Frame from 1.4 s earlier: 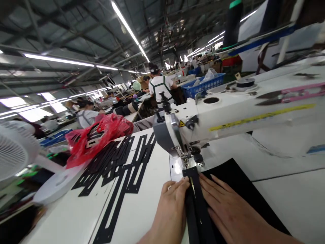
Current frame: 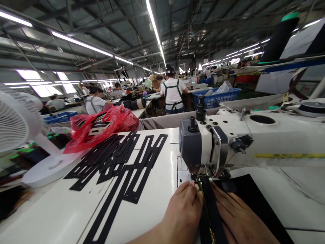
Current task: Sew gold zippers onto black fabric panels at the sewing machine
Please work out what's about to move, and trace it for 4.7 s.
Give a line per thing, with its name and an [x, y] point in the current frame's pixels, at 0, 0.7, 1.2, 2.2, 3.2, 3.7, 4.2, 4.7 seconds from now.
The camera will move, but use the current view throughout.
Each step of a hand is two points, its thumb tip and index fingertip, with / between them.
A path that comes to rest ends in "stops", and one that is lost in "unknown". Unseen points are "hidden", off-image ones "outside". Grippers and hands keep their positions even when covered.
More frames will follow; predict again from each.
black fabric panel with gold zipper: [214, 209] [213, 222] [215, 218] [216, 214] [218, 210] [218, 210] [216, 201] [215, 190]
left hand: [204, 197]/[207, 194] [192, 202]/[198, 193] [196, 203]/[203, 195] [206, 198]/[207, 194] [203, 192]/[206, 193] [206, 213]/[207, 209] [203, 196]/[204, 197] [202, 196]/[205, 191]
right hand: [225, 218]/[205, 190] [215, 218]/[199, 190] [215, 219]/[200, 193] [222, 217]/[203, 188] [218, 208]/[202, 186] [225, 221]/[210, 196] [221, 203]/[204, 182] [219, 195]/[204, 178]

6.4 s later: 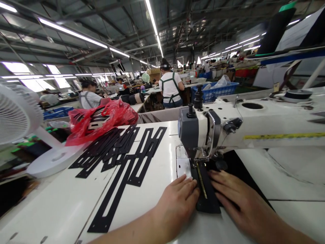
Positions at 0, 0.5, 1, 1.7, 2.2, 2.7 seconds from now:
black fabric panel with gold zipper: [211, 180] [212, 171] [208, 168] [206, 168] stops
left hand: [198, 194]/[202, 188] [200, 187]/[202, 185] [197, 174]/[198, 173] [196, 173]/[197, 173] stops
right hand: [217, 188]/[207, 179] [224, 194]/[208, 183] [215, 176]/[201, 169] [213, 174]/[199, 168] [213, 171]/[201, 168] [213, 171]/[200, 167]

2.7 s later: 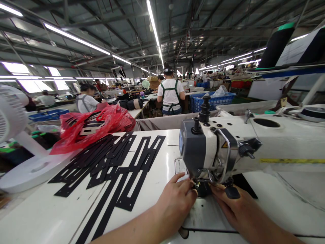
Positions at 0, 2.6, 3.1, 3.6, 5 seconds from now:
black fabric panel with gold zipper: [207, 188] [260, 224] [271, 237] [254, 239] [245, 208]
left hand: [196, 194]/[196, 196] outside outside [192, 201]/[198, 195] [202, 197]/[201, 196]

